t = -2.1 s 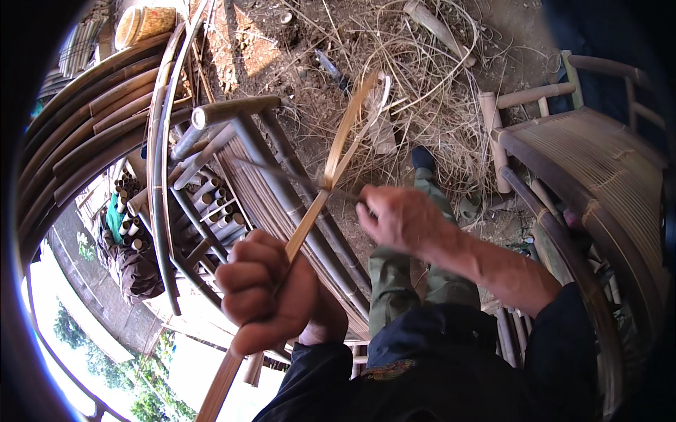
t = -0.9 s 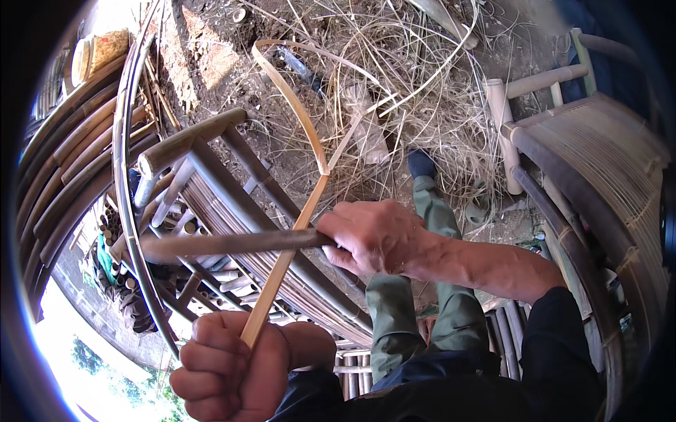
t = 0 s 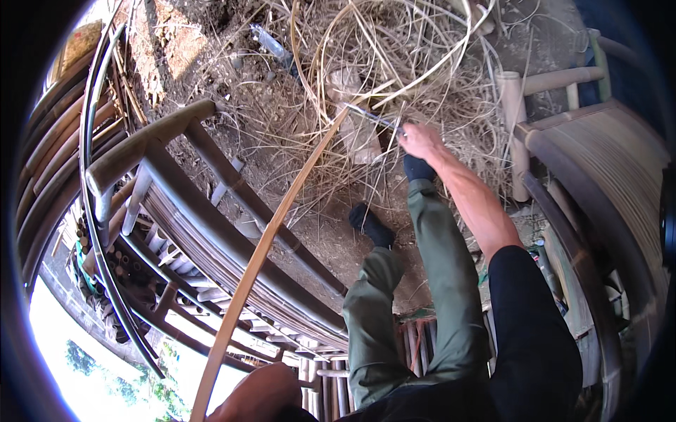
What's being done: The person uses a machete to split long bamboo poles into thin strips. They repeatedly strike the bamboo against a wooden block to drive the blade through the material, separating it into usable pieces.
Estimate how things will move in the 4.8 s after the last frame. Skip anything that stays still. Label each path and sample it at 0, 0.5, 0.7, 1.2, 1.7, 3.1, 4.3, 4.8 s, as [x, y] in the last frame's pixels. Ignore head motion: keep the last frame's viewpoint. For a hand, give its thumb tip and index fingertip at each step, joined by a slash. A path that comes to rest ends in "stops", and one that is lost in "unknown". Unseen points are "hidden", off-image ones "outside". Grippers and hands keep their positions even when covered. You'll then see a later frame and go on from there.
machete with wooden handle: [382, 121] [494, 187] hidden hidden outside hidden hidden hidden
long thin bamboo strip: [259, 258] outside outside outside outside outside outside outside
right hand: [400, 140]/[408, 140] [448, 255]/[441, 206] unknown

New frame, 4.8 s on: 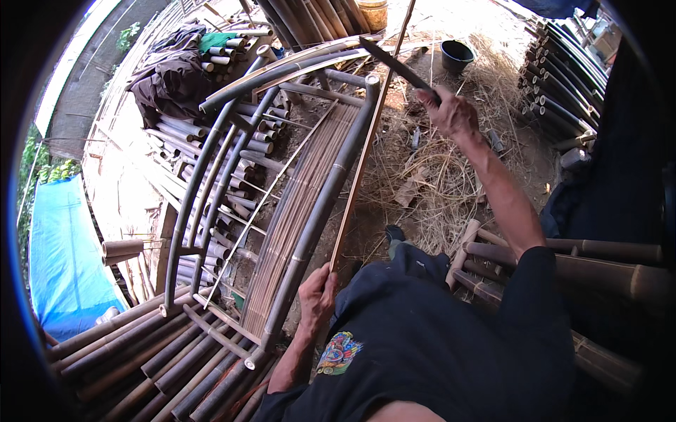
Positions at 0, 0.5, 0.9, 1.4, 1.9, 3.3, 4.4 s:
machete with wooden handle: [414, 80] [343, 195] [443, 53] [394, 98] [351, 156] [389, 129] [453, 35]
long thin bamboo strip: [364, 158] [353, 142] [394, 163] [372, 159] [360, 128] [393, 118] [341, 161]
left hand: [333, 275]/[332, 264] [337, 221]/[345, 211] [336, 308]/[339, 292] [356, 220]/[362, 197] [345, 209]/[349, 195] [382, 172]/[379, 165] [262, 284]/[263, 278]
right hand: [421, 93]/[436, 106] [358, 212]/[379, 194] [451, 74]/[458, 90] [370, 116]/[379, 128] [371, 176]/[386, 152] [399, 140]/[414, 135] [450, 27]/[446, 47]

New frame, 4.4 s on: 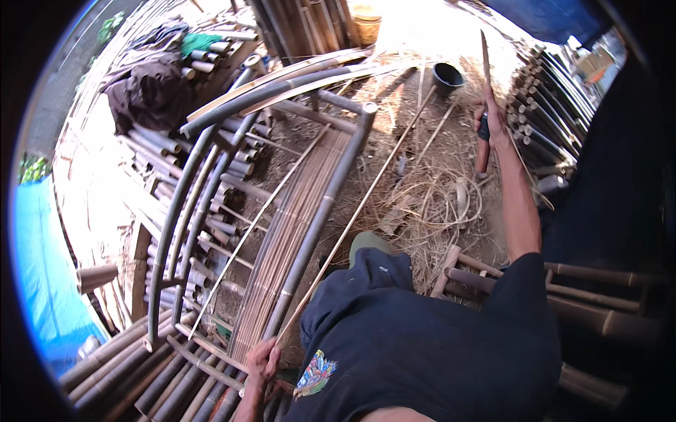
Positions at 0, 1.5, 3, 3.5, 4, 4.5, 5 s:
machete with wooden handle: [487, 95] [355, 61] [323, 143] [328, 144] [325, 135] [370, 211] [367, 131]
long thin bamboo strip: [354, 216] [245, 232] [282, 193] [282, 199] [277, 212] [271, 218] hidden
long thin bamboo strip: [254, 224] [254, 224] [254, 224] [254, 224] [254, 224] [260, 213] [324, 184]
left hand: [279, 348]/[278, 340] [237, 257]/[247, 271] [275, 208]/[274, 223] [287, 213]/[273, 214] [280, 221]/[272, 221] [256, 221]/[255, 222] [305, 210]/[310, 228]
right hand: [488, 88]/[474, 103] [341, 69]/[346, 80] [331, 155]/[326, 144] [336, 156]/[332, 145] [333, 138]/[333, 136] [364, 216]/[368, 215] [348, 141]/[348, 145]

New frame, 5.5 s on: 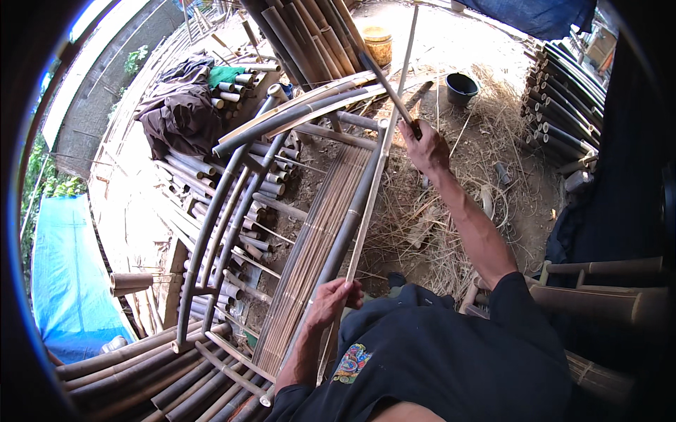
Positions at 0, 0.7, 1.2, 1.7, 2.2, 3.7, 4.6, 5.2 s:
machete with wooden handle: [399, 105] [371, 168] [329, 225] [310, 252] [408, 160] [388, 155] [376, 172] [509, 82]
long thin bamboo strip: [367, 216] [353, 212] [354, 212] [362, 215] [378, 216] [375, 216] [367, 208] [395, 201]
left hand: [349, 281]/[360, 284] [320, 285]/[329, 298] [310, 301]/[317, 312] [305, 308]/[309, 321] [288, 331]/[292, 341] [320, 294]/[333, 288] [313, 297]/[315, 289] [329, 323]/[333, 317]
right hand: [399, 126]/[412, 136] [378, 190]/[398, 186] [343, 250]/[366, 237] [324, 272]/[354, 261] [411, 175]/[435, 179] [377, 186]/[393, 198] [389, 201]/[412, 201] [510, 100]/[513, 116]

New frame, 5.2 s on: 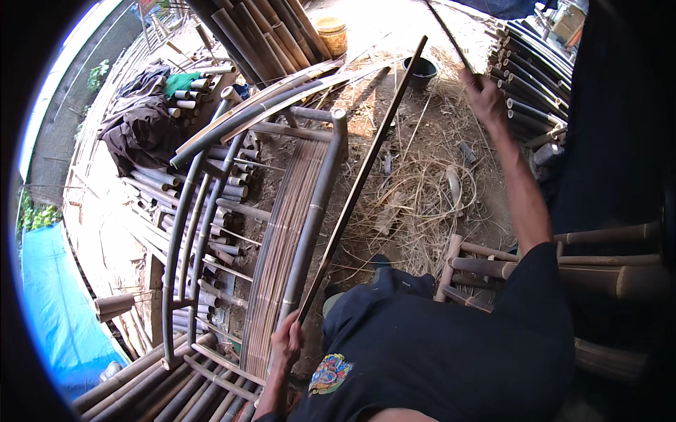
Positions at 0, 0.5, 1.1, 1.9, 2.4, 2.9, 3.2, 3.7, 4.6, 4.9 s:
machete with wooden handle: [461, 57] [366, 160] [423, 91] [433, 115] [417, 97] [350, 194] [399, 124] [358, 202] [454, 163] [442, 274]
long thin bamboo strip: [357, 190] [360, 170] [362, 194] [342, 184] [373, 194] [334, 210] [349, 238] [339, 237] [270, 210] [269, 217]
left hand: [295, 322]/[300, 315] [345, 233]/[349, 225] [313, 308]/[320, 299] [321, 291]/[329, 291] [331, 298]/[354, 288] [330, 235]/[335, 235] [332, 295]/[335, 295] [328, 280]/[336, 269] [281, 257]/[288, 258] [202, 167]/[231, 188]
right hand: [462, 75]/[469, 92] [376, 197]/[391, 189] [429, 116]/[441, 125] [425, 117]/[420, 116] [393, 99]/[393, 114] [359, 201]/[381, 187] [405, 137]/[424, 143] [379, 210]/[394, 196] [444, 163]/[450, 170] [439, 280]/[438, 280]

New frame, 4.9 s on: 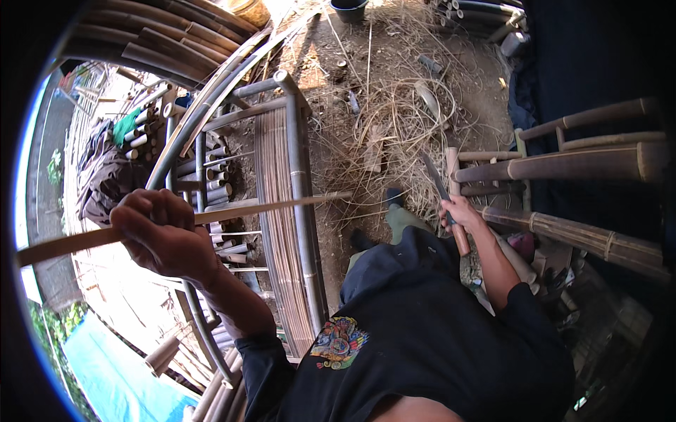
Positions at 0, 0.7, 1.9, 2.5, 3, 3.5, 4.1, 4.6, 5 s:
machete with wooden handle: [444, 195] [474, 185] [368, 115] [372, 106] [378, 123] [380, 118] [370, 117] [351, 126] [373, 134]
long thin bamboo strip: [201, 218] [353, 95] [392, 87] [387, 83] [390, 83] [388, 89] [380, 96] [360, 115] [357, 121]
left hand: [116, 208]/[155, 209] [294, 73]/[311, 95] [376, 72]/[380, 80] [365, 52]/[372, 73] [373, 42]/[376, 65] [374, 82]/[375, 87] [381, 73]/[378, 79] [348, 82]/[353, 88] [341, 77]/[349, 78]
right hand: [443, 203]/[442, 203] [471, 195]/[471, 198] [397, 131]/[402, 140] [392, 127]/[396, 138] [391, 136]/[395, 145] [387, 129]/[391, 138] [384, 130]/[388, 136] [379, 137]/[385, 143] [380, 145]/[386, 154]

